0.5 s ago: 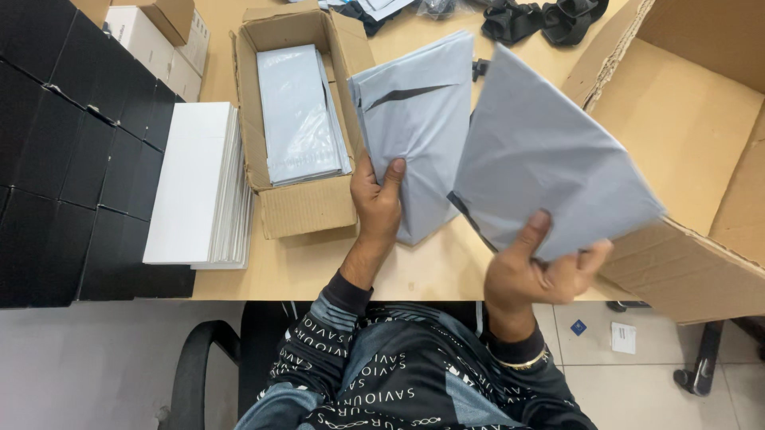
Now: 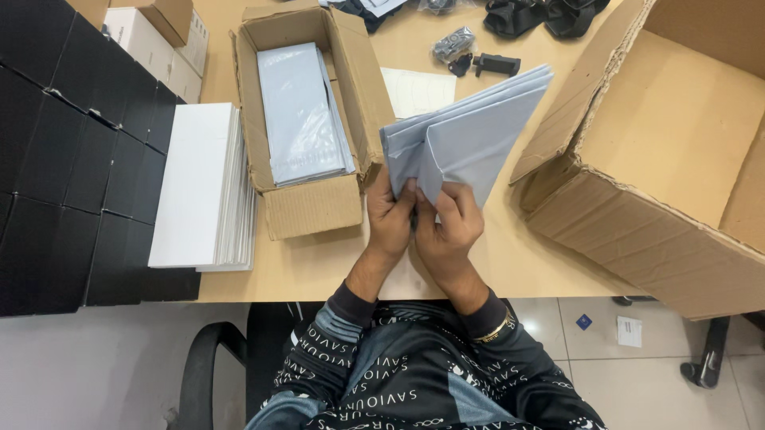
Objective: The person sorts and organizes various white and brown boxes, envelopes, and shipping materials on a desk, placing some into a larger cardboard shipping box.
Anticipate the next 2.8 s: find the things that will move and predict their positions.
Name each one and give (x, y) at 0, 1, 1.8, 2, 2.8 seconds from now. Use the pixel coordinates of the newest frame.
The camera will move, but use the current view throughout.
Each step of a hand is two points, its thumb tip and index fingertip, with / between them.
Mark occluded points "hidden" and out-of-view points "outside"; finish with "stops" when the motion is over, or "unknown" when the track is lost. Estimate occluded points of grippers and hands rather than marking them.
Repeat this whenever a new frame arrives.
stack of grey poly mailers: (452, 125) (484, 185) (488, 183) (499, 182) (448, 220)
left hand: (411, 180)/(406, 150) (427, 190)/(427, 175) (424, 198)/(425, 188) (421, 186)/(423, 187) (409, 211)/(423, 205)
right hand: (421, 188)/(426, 183) (500, 196)/(525, 162) (502, 208)/(517, 183) (507, 211)/(523, 186) (509, 242)/(526, 190)

